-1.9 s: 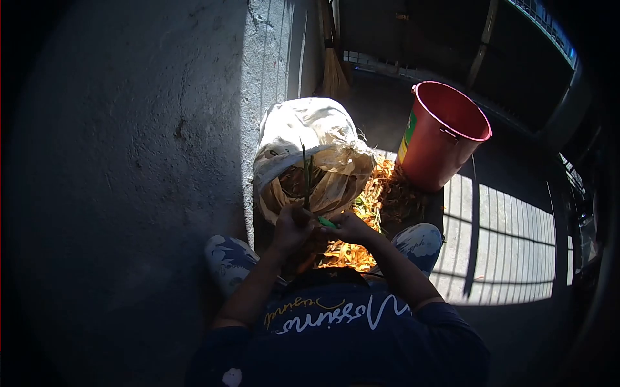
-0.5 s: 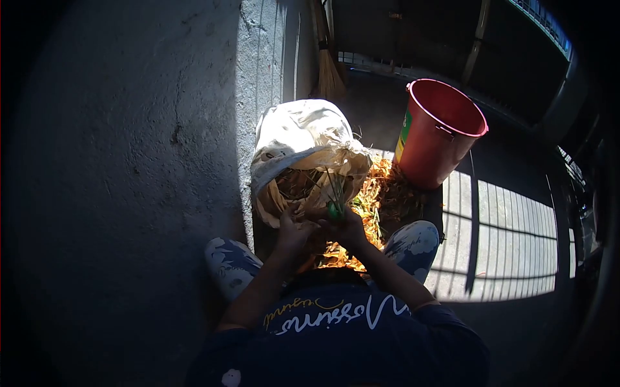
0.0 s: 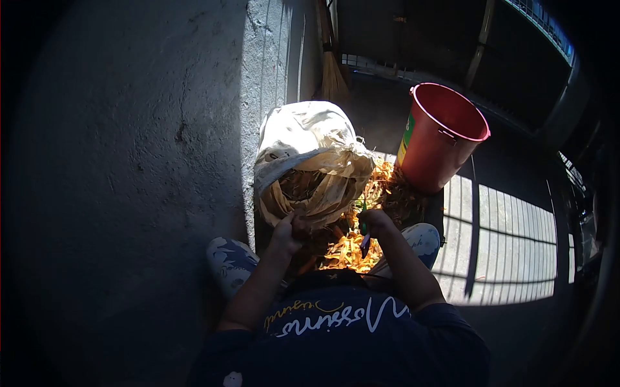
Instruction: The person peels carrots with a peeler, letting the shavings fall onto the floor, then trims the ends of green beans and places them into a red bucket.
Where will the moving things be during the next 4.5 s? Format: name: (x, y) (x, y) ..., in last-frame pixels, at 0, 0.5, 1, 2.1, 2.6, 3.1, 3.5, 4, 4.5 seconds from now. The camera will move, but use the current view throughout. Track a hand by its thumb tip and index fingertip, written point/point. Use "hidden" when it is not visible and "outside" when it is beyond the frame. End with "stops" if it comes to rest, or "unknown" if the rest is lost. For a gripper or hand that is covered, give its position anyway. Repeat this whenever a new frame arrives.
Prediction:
green cutter with peeler end: (364, 221) (345, 195) (346, 211) (348, 184) (348, 181) (357, 178) (371, 171) (342, 186) (380, 174)
carrot: (300, 226) (318, 219) (306, 214) (320, 221) (326, 234) (328, 236) (336, 242) (330, 245) (329, 239)
left hand: (292, 210)/(303, 211) (314, 209)/(329, 206) (298, 204)/(308, 202) (313, 218)/(328, 219) (314, 222)/(333, 222) (319, 224)/(334, 223) (328, 234)/(339, 231) (320, 228)/(333, 227) (319, 231)/(331, 229)
right hand: (356, 211)/(357, 216) (333, 188)/(352, 165) (341, 214)/(338, 201) (334, 182)/(355, 161) (337, 190)/(340, 174) (348, 184)/(353, 173) (363, 170)/(367, 159) (333, 193)/(335, 181) (372, 172)/(379, 165)

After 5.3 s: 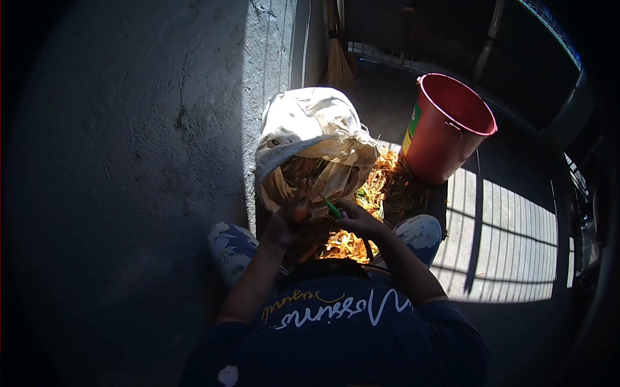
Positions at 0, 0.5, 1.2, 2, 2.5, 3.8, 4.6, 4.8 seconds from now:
green cutter with peeler end: (339, 216) (327, 229) (329, 230) (339, 221) (338, 224) (334, 230) (328, 228) (329, 228)
carrot: (300, 212) (303, 209) (304, 210) (309, 215) (311, 219) (311, 212) (306, 207) (307, 209)
left hand: (294, 199)/(307, 190) (314, 226)/(309, 197) (314, 218)/(310, 205) (310, 226)/(314, 207) (309, 229)/(315, 210) (313, 226)/(317, 212) (313, 232)/(314, 199) (313, 234)/(314, 202)
right hand: (336, 218)/(332, 208) (323, 232)/(319, 226) (324, 229)/(326, 226) (332, 215)/(328, 225) (333, 219)/(336, 235) (325, 218)/(328, 236) (326, 228)/(327, 226) (326, 228)/(325, 226)

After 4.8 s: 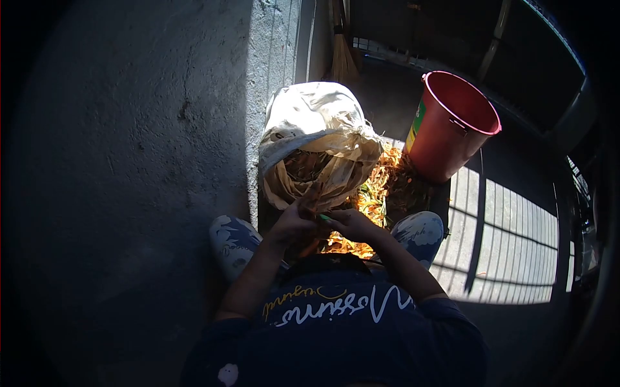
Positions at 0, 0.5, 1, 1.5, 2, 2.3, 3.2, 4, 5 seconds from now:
green cutter with peeler end: (331, 223) (330, 222) (327, 221) (331, 224) (344, 216) (345, 216) (348, 218) (345, 224) (345, 214)
carrot: (310, 202) (310, 206) (309, 207) (311, 212) (310, 208) (311, 211) (315, 216) (318, 215) (309, 209)
left hand: (315, 228)/(317, 196) (314, 223)/(315, 207) (313, 222)/(314, 210) (312, 228)/(319, 213) (308, 228)/(315, 210) (309, 227)/(318, 211) (320, 231)/(327, 210) (310, 232)/(320, 216) (312, 226)/(315, 207)
right hand: (328, 222)/(327, 221) (323, 223)/(329, 221) (324, 223)/(327, 215) (326, 223)/(329, 229) (342, 210)/(345, 225) (346, 209)/(351, 226) (343, 208)/(346, 227) (337, 215)/(339, 233) (348, 202)/(343, 223)

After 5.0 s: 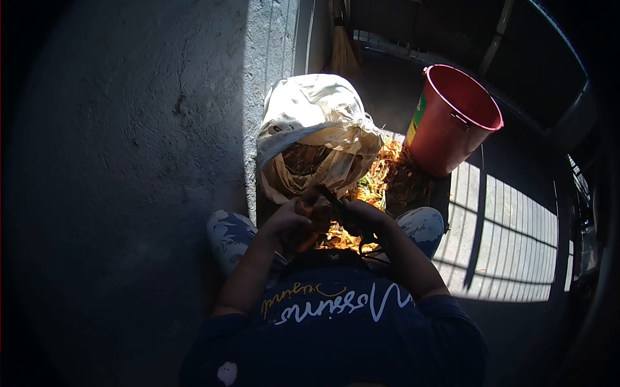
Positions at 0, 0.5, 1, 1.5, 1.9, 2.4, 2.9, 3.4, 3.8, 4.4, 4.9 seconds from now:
green cutter with peeler end: (344, 210) (344, 203) (343, 209) (374, 189) (378, 183) (355, 178) (356, 178) (363, 187) (333, 217) (344, 207) (335, 206)
carrot: hidden hidden hidden hidden hidden hidden hidden (314, 198) (311, 210) (321, 215) (310, 197)
left hand: (310, 221)/(313, 202) (309, 206)/(315, 202) (311, 211)/(311, 206) (327, 194)/(325, 188) (302, 161)/(299, 159) (320, 150)/(314, 145) (320, 163)/(312, 153) (311, 214)/(312, 190) (321, 220)/(317, 209) (323, 230)/(322, 209) (326, 212)/(322, 194)
right hand: (346, 197)/(342, 220) (341, 203)/(346, 208) (340, 210)/(343, 216) (365, 190)/(367, 194) (371, 183)/(372, 179) (352, 179)/(350, 178) (350, 179)/(348, 179) (354, 186)/(356, 190) (330, 218)/(335, 225) (338, 206)/(343, 215) (322, 215)/(327, 199)

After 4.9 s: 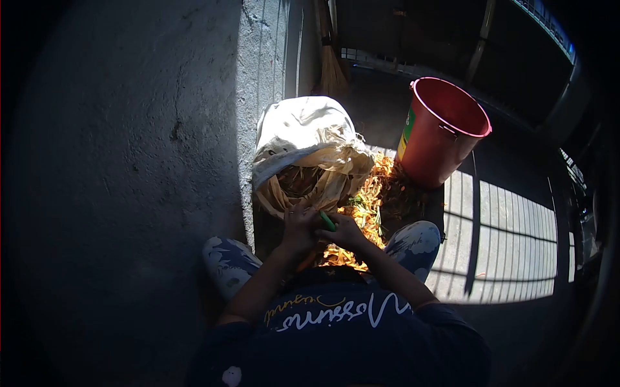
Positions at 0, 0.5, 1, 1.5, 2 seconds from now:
green cutter with peeler end: (329, 224) (335, 225) (341, 222) (349, 184) (339, 174)
carrot: (305, 218) (299, 214) (310, 233) (312, 223) (318, 221)
left hand: (321, 231)/(316, 214) (311, 225)/(305, 214) (315, 241)/(311, 223) (304, 207)/(316, 210) (310, 212)/(330, 215)
right hand: (318, 234)/(321, 219) (330, 231)/(332, 227) (337, 224)/(346, 232) (339, 184)/(352, 168) (326, 181)/(331, 161)

